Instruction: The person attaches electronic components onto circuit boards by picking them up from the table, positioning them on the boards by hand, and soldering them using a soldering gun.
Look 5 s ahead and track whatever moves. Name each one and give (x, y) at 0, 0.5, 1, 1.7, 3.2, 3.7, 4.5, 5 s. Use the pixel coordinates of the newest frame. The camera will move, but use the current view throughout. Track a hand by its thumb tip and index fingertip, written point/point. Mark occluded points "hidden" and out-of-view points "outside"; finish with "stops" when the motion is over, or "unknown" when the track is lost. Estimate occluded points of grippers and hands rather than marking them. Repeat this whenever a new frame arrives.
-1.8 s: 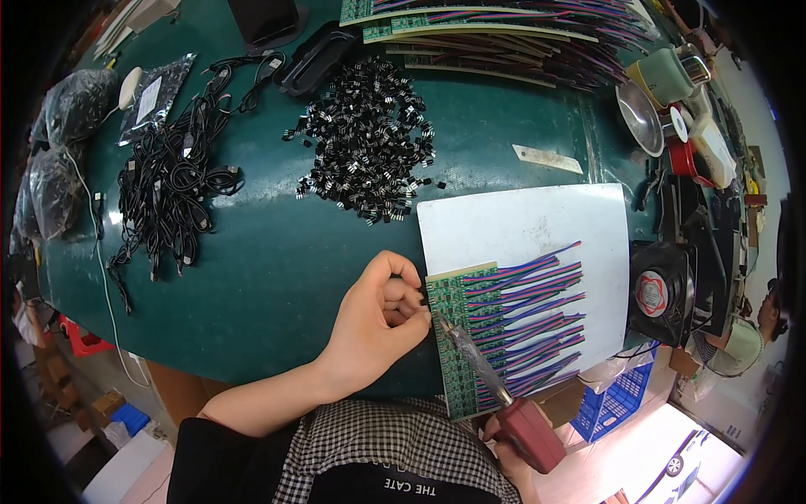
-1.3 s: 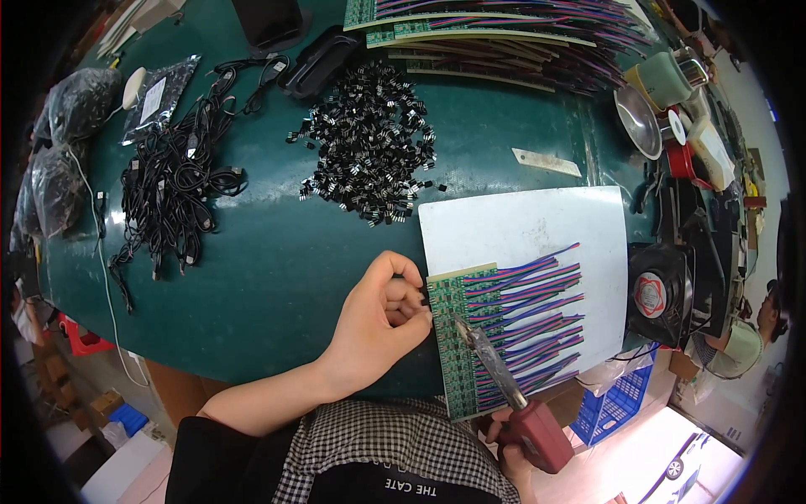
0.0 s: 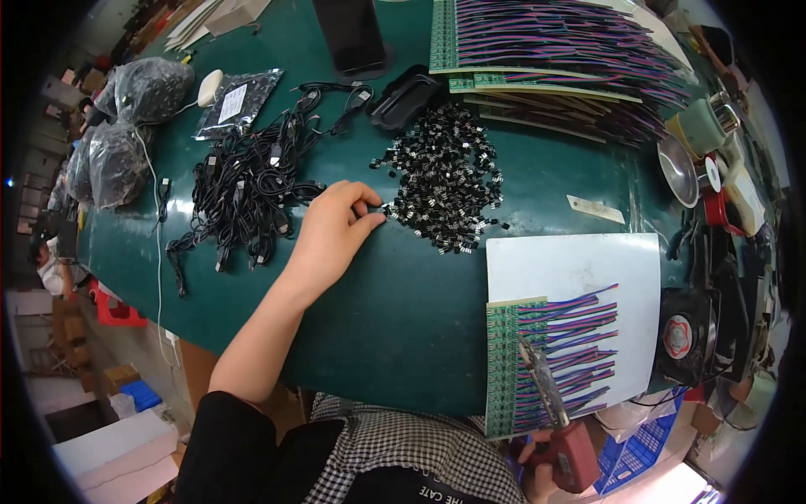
red soldering gun: (567, 433) (564, 439) (562, 438) (544, 449) (541, 450) (537, 451) (551, 451) (566, 444)
small black pin connector: (384, 209) (412, 258) (482, 347) stops
left hand: (375, 220)/(369, 203) (393, 259)/(398, 250) (468, 351)/(467, 347) (474, 350)/(467, 316) (480, 346)/(478, 305) unknown
right hand: (537, 468)/(532, 432) (542, 478)/(536, 439) (536, 470)/(534, 436) (510, 478)/(518, 442) (508, 478)/(521, 450) (495, 480)/(523, 443) (511, 476)/(516, 452) (532, 476)/(530, 442)

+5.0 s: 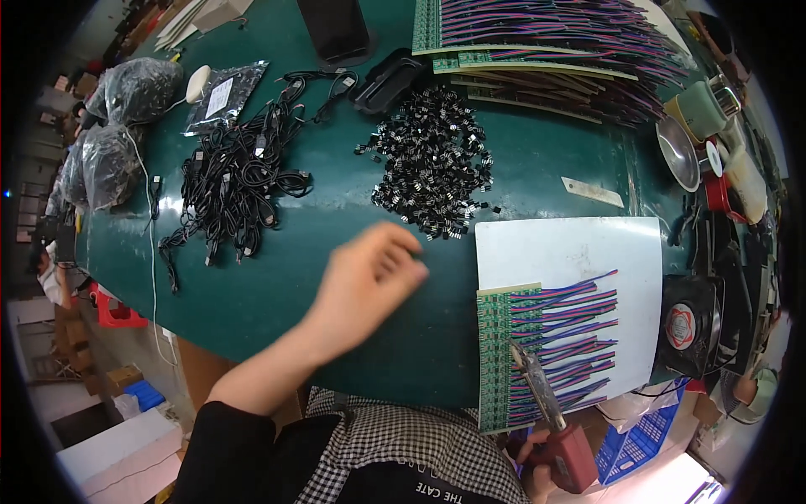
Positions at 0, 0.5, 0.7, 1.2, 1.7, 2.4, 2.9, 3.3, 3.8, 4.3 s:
red soldering gun: (564, 436) (560, 433) (560, 434) (557, 438) (551, 440) (535, 444) (532, 442) (535, 446) (554, 444) (567, 435)
small black pin connector: hidden (375, 204) (382, 220) (464, 330) (478, 345) (477, 345) (477, 345) (477, 346) stops
left hand: (419, 274)/(414, 249) (365, 209)/(367, 202) (374, 223)/(377, 219) (449, 326)/(451, 322) (467, 346)/(454, 323) (468, 345)/(458, 324) (467, 344)/(456, 325) (467, 344)/(456, 326) (467, 343)/(454, 324) (383, 229)/(379, 207)
right hand: (529, 470)/(527, 434) (528, 471)/(527, 432) (534, 470)/(532, 431) (531, 475)/(531, 434) (527, 472)/(522, 438) (495, 475)/(518, 440) (493, 474)/(521, 435) (499, 476)/(521, 437) (526, 480)/(524, 438) (538, 466)/(533, 429)

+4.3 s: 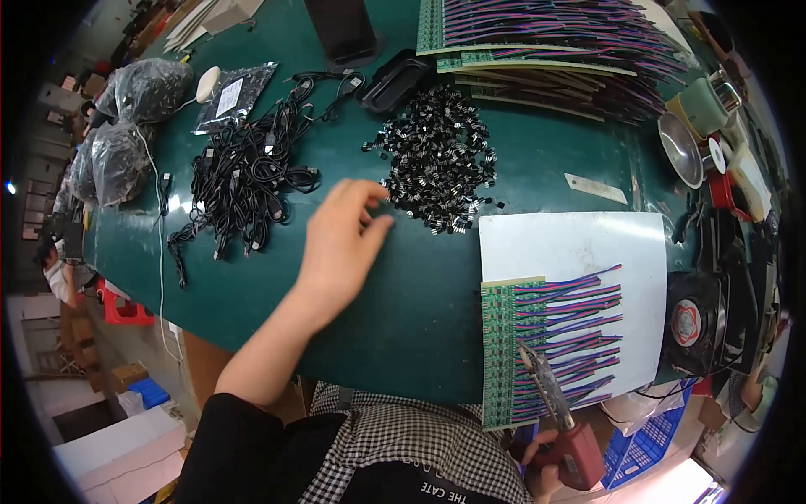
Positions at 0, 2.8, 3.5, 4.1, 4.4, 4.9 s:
red soldering gun: (572, 435) (545, 446) (538, 448) (550, 448) (557, 444) (563, 440)
left hand: (390, 227)/(387, 205) (473, 352)/(464, 330) (470, 354)/(461, 364) (472, 353)/(461, 362) (460, 340)/(455, 345) (369, 191)/(367, 177)
right hand: (542, 466)/(538, 429) (514, 475)/(512, 448) (503, 480)/(528, 439) (520, 479)/(526, 442) (531, 476)/(527, 443) (536, 475)/(531, 438)

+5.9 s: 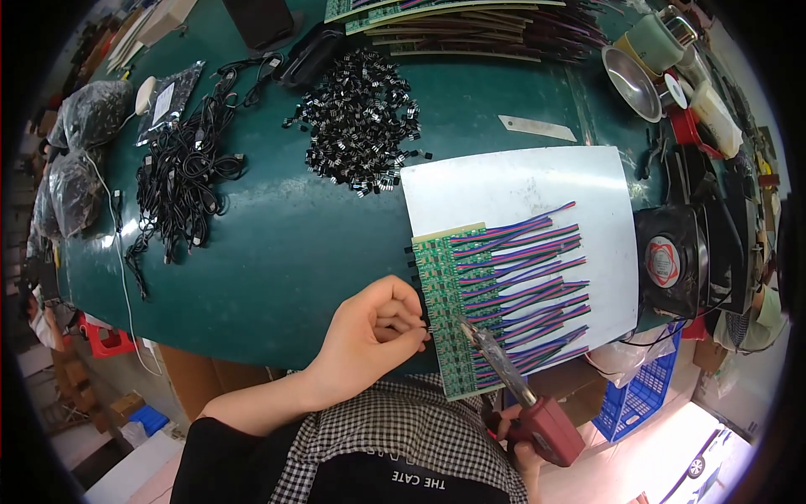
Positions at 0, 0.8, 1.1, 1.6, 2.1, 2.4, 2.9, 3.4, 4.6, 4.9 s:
red soldering gun: (538, 409) (527, 414) (528, 413) (524, 414) (520, 415) (530, 415) (534, 416) (546, 410) (544, 402) (543, 402)
left hand: (419, 333)/(417, 319) (423, 329)/(413, 312) (424, 328)/(413, 310) (425, 328)/(412, 310) (424, 327)/(410, 316) (425, 327)/(411, 316) (425, 328)/(414, 318) (426, 327)/(413, 313) (306, 187)/(308, 172) (297, 198)/(303, 181)
right hand: (515, 448)/(508, 407) (502, 450)/(506, 412) (499, 449)/(501, 418) (494, 452)/(511, 407) (490, 452)/(509, 407) (492, 453)/(509, 411) (498, 453)/(506, 416) (526, 448)/(524, 409) (522, 444)/(514, 404) (519, 445)/(509, 405)

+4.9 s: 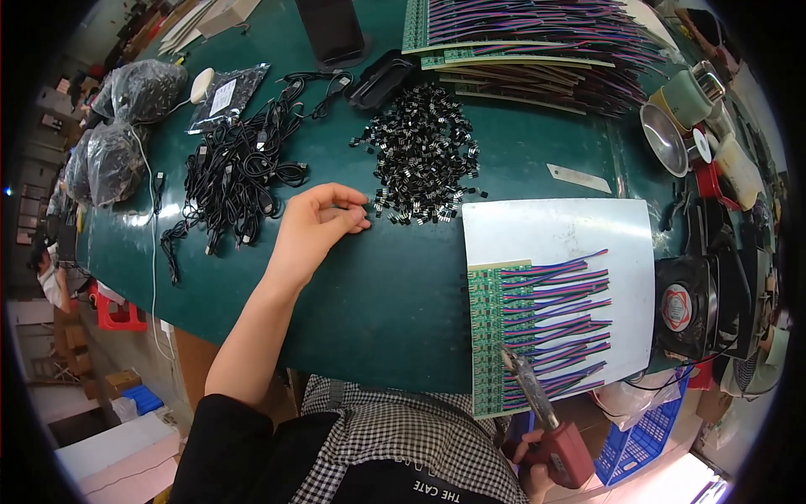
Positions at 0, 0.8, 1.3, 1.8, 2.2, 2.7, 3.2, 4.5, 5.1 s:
red soldering gun: (557, 432) (563, 412) (552, 403) (537, 418) (557, 418) (561, 418) (589, 400) (538, 452) (532, 451)
small black pin connector: (366, 210) (507, 421) (514, 431) (497, 438) (503, 439) (502, 434) (473, 371) (473, 359) (472, 359)
left hand: (358, 215)/(364, 200) (485, 420)/(500, 403) (496, 427)/(511, 419) (483, 437)/(490, 430) (492, 440)/(495, 429) (478, 434)/(482, 425) (459, 370)/(460, 368) (466, 360)/(458, 368) (464, 361)/(458, 367)
right hand: (531, 470)/(524, 434) (494, 445)/(515, 419) (488, 432)/(510, 414) (487, 442)/(502, 426) (487, 444)/(500, 436) (496, 447)/(513, 429) (550, 449)/(577, 375) (497, 481)/(518, 449) (494, 482)/(522, 444)

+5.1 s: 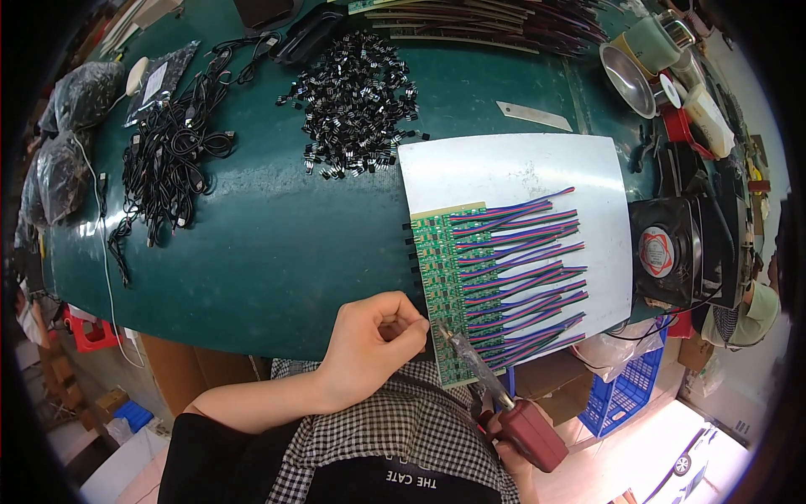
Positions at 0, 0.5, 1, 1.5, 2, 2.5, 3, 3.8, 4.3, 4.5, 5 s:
red soldering gun: (515, 415) (515, 418) (514, 417) (643, 441) (646, 383) (662, 429) (589, 408) (517, 415) (510, 414) stops
small black pin connector: hidden hidden hidden hidden hidden (340, 173) (400, 321) (421, 324) stops
left hand: (423, 325)/(418, 332) (425, 323)/(418, 334) (423, 322)/(416, 332) (400, 315)/(398, 325) (409, 308)/(407, 311) (326, 181)/(321, 165) (386, 315)/(392, 312) (417, 324)/(402, 308) stops
right hand: (479, 451)/(504, 408) (479, 451)/(502, 410) (482, 450)/(501, 411) (624, 461)/(618, 429) (649, 393)/(659, 366) (642, 439)/(647, 417) (565, 447)/(560, 408) (474, 446)/(483, 424) (475, 451)/(499, 406) stops

